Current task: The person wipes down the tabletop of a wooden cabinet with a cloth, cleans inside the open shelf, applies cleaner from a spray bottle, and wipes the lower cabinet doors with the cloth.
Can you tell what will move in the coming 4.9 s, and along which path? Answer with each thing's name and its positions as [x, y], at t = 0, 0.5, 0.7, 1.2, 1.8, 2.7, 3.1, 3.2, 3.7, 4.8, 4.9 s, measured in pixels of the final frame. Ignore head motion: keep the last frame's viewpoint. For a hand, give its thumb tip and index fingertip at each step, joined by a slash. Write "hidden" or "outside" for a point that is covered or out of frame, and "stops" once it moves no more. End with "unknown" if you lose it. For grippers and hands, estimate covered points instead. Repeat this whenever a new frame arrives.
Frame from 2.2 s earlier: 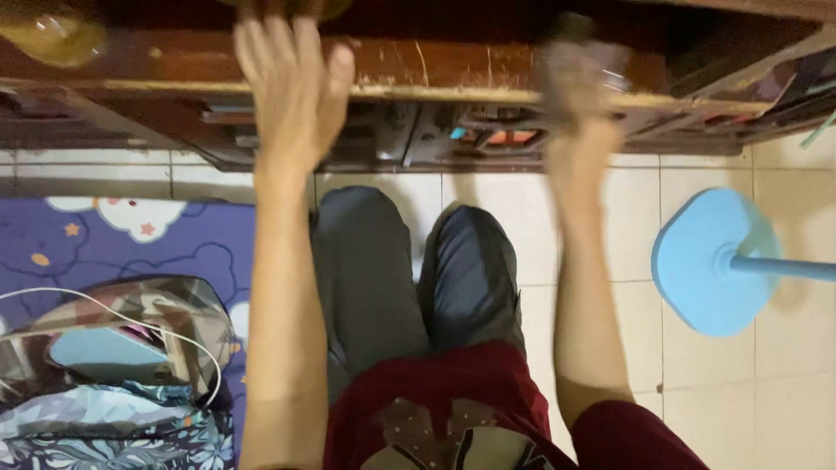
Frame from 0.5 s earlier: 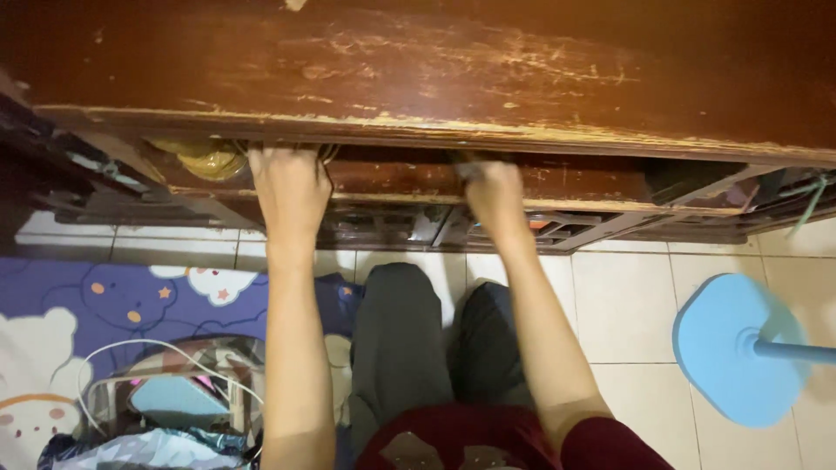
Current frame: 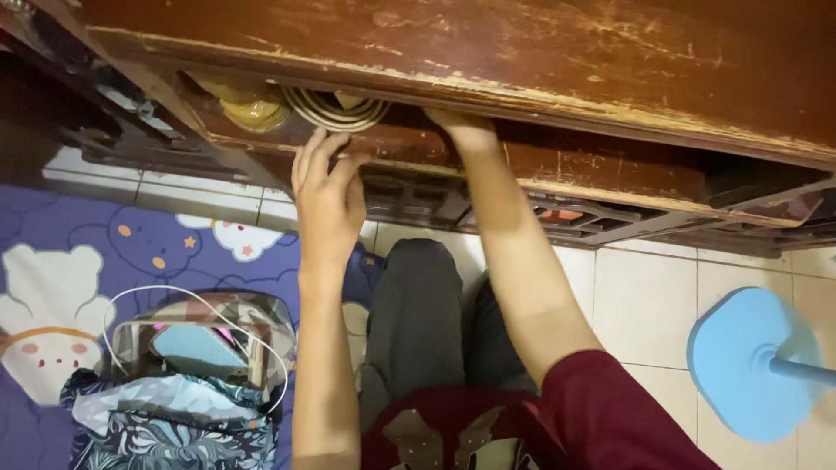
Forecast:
gray-brown cleaning cloth: [453, 148] [369, 142] [278, 129] [704, 190] [656, 182] [636, 172] [457, 138] [502, 157] [556, 168] [693, 206] [729, 237]
left hand: [348, 175]/[362, 156] [319, 185]/[330, 171] [319, 182]/[329, 170] [436, 170]/[455, 156] [471, 134]/[473, 112] [462, 132]/[449, 105] [443, 125]/[400, 86] [447, 125]/[409, 84] [460, 133]/[452, 90] [596, 175]/[612, 170] [598, 180]/[614, 176]
right hand: [445, 69]/[435, 41] [370, 187]/[345, 158] [298, 189]/[280, 159] [678, 209]/[685, 178] [637, 213]/[632, 181] [610, 178]/[606, 168] [461, 146]/[456, 128] [502, 169]/[494, 147] [532, 187]/[539, 187] [673, 244]/[673, 216] [750, 266]/[734, 241]

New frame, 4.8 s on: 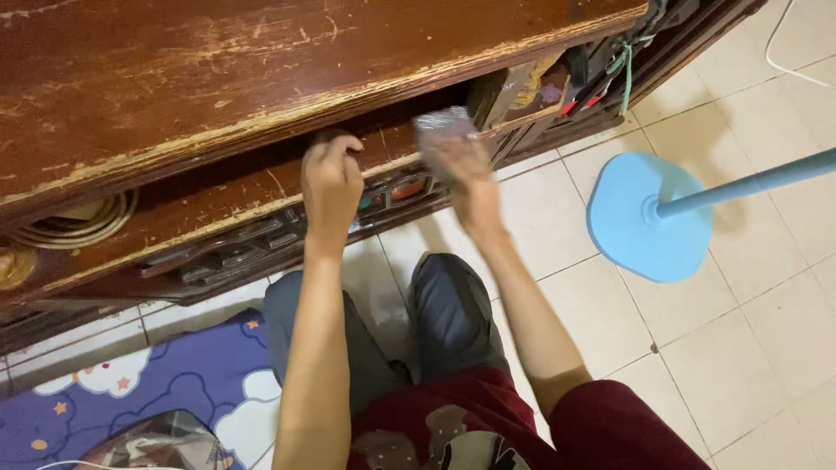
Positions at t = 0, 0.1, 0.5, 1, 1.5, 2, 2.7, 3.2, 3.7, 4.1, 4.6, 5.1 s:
gray-brown cleaning cloth: [445, 137] [488, 147] [530, 91] [570, 78] [568, 88] [390, 146] [450, 121] [280, 181] [342, 170] [331, 172] [306, 184] [432, 126]
left hand: [344, 156]/[356, 144] [350, 158]/[360, 148] [354, 163]/[358, 152] [353, 160]/[357, 149] [351, 159]/[355, 148] [344, 162]/[352, 145] [317, 199]/[329, 184] [272, 212]/[278, 196] [179, 285]/[180, 271] [177, 269]/[181, 254] [246, 197]/[253, 180] [237, 197]/[244, 180]
right hand: [454, 176]/[435, 154] [514, 163]/[496, 148] [506, 131]/[529, 83] [556, 124]/[561, 69] [555, 139]/[553, 82] [397, 191]/[378, 164] [443, 133]/[436, 128] [294, 228]/[279, 208] [333, 176]/[337, 170] [347, 179]/[330, 160] [304, 215]/[279, 182] [422, 142]/[422, 133]

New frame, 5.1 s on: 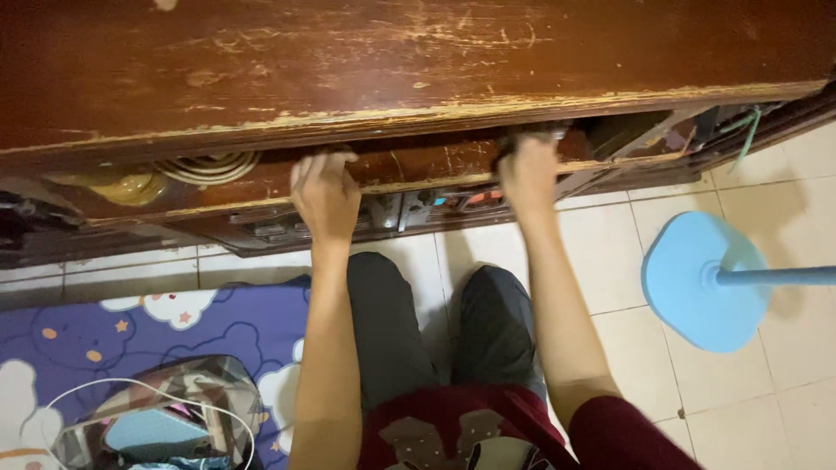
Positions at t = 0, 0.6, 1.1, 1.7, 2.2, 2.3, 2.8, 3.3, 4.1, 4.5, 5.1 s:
gray-brown cleaning cloth: [526, 146] [375, 169] [400, 160] [522, 149] [547, 149] [532, 151] [479, 168] [293, 180] [332, 181] [539, 173] [471, 173]
left hand: [335, 169]/[346, 154] [274, 228]/[283, 218] [359, 193]/[375, 178] [369, 169]/[367, 158] [367, 177]/[367, 173] [368, 179]/[367, 173] [362, 204]/[363, 201] [308, 259]/[316, 255] [316, 249]/[327, 245] [329, 224]/[342, 219] [340, 158]/[341, 163]
right hand: [512, 160]/[514, 150] [380, 201]/[352, 182] [389, 197]/[377, 183] [500, 169]/[500, 164] [526, 145]/[522, 142] [510, 157]/[505, 155] [471, 185]/[454, 158] [299, 195]/[272, 169] [321, 225]/[306, 186] [530, 205]/[518, 172] [477, 200]/[454, 164]

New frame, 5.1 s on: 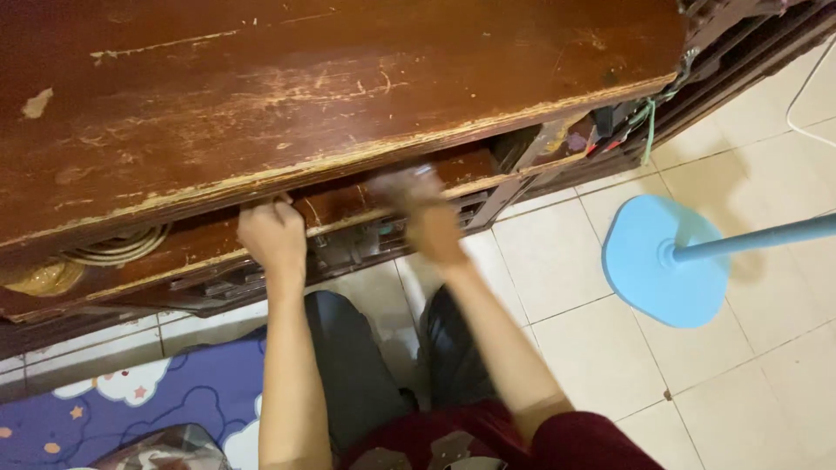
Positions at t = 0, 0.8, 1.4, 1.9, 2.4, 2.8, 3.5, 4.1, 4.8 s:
gray-brown cleaning cloth: [406, 188] [475, 163] [454, 165] [307, 204] [431, 162] [374, 189] [457, 201] [473, 194] [454, 191]
left hand: [283, 200]/[286, 205] [298, 199]/[295, 210] [276, 196]/[281, 187] [262, 211]/[278, 207] [273, 216]/[285, 212] [272, 212]/[284, 210] [275, 205]/[287, 202] [267, 202]/[278, 199] [339, 198]/[338, 185]
right hand: [419, 211]/[389, 183] [470, 189]/[457, 162] [463, 192]/[440, 181] [321, 238]/[294, 217] [416, 177]/[414, 174] [384, 216]/[364, 199] [444, 215]/[452, 188] [464, 209]/[456, 185] [438, 202]/[429, 191]

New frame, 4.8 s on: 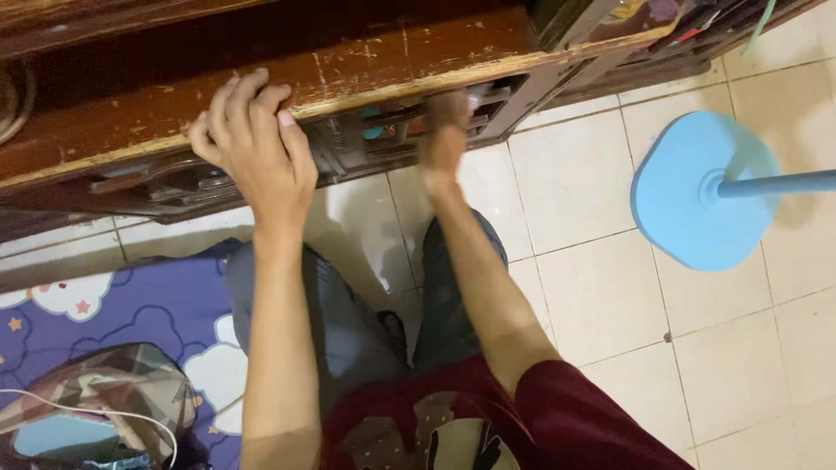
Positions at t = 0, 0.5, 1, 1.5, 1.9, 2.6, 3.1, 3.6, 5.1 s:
gray-brown cleaning cloth: [448, 112] [490, 105] [490, 103] [340, 114] [509, 63] [445, 162] hidden outside [529, 160]
left hand: [279, 113]/[277, 92] [285, 114]/[278, 93] [263, 112]/[261, 88] [203, 119]/[211, 102] [200, 116]/[204, 102] [309, 204]/[305, 170] unknown
right hand: [426, 124]/[418, 108] [483, 128]/[471, 98] [519, 117]/[509, 83] [333, 129]/[331, 86] [492, 58]/[533, 34] [476, 191]/[460, 160] unknown

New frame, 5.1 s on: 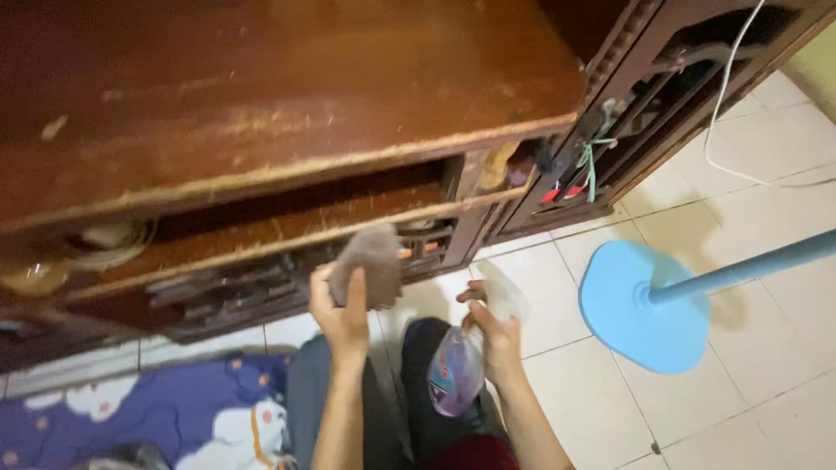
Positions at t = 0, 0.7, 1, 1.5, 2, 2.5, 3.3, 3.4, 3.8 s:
gray-brown cleaning cloth: [367, 266] [279, 272] [284, 274] [289, 271] [247, 315] [232, 314] [310, 329] [326, 314] [328, 305]
spray bottle of purple cleaner: [469, 346] [417, 365] [438, 317] [424, 299] [423, 328] [417, 364] [434, 291] [439, 248] [397, 154]
left hand: [357, 271]/[345, 265] [265, 274]/[259, 269] [265, 278]/[264, 267] [271, 284]/[259, 273] [234, 328]/[224, 319] [218, 318]/[215, 315] [309, 322]/[301, 303] [324, 310]/[319, 294] [321, 300]/[322, 297]
right hand: [473, 309]/[470, 291] [396, 341]/[394, 311] [431, 284]/[426, 269] [440, 265]/[438, 252] [408, 320]/[405, 285] [398, 338]/[402, 323] [453, 275]/[453, 234] [456, 213]/[467, 177] [418, 43]/[420, 45]

